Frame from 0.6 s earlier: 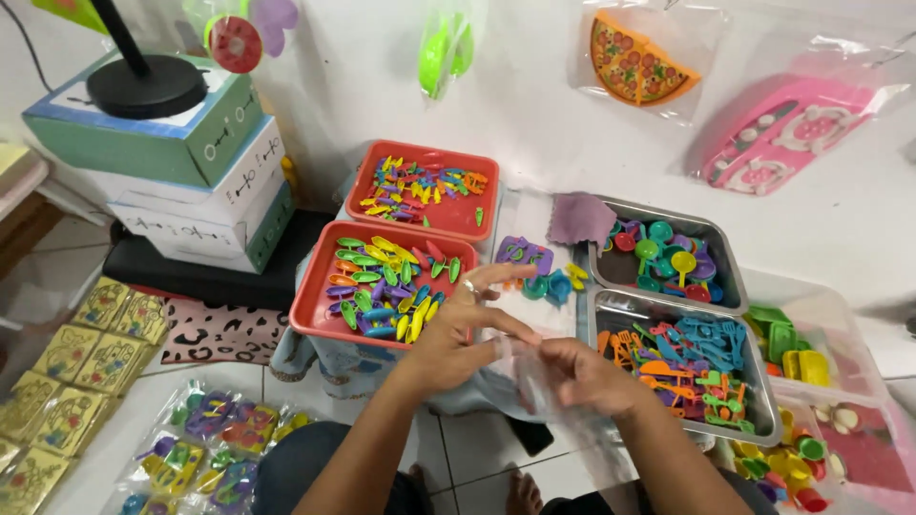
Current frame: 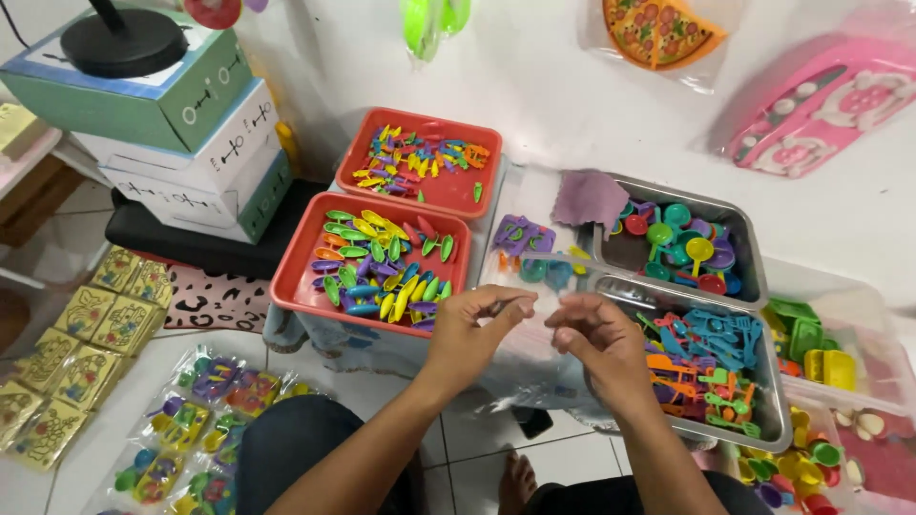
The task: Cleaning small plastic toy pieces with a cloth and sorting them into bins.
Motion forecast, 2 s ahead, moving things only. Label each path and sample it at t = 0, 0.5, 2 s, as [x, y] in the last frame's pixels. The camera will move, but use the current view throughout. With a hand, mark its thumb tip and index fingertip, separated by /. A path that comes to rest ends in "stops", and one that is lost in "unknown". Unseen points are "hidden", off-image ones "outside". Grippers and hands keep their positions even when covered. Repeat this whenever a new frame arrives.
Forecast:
clear plastic bag: [535, 348] [547, 338] [500, 245]
purple toy stove piece: [524, 235] [524, 235] [548, 238]
left hand: [532, 310]/[535, 295] [538, 325]/[541, 310] [463, 266]/[470, 263]
right hand: [557, 334]/[562, 304] [570, 309]/[604, 281] [537, 249]/[551, 219]

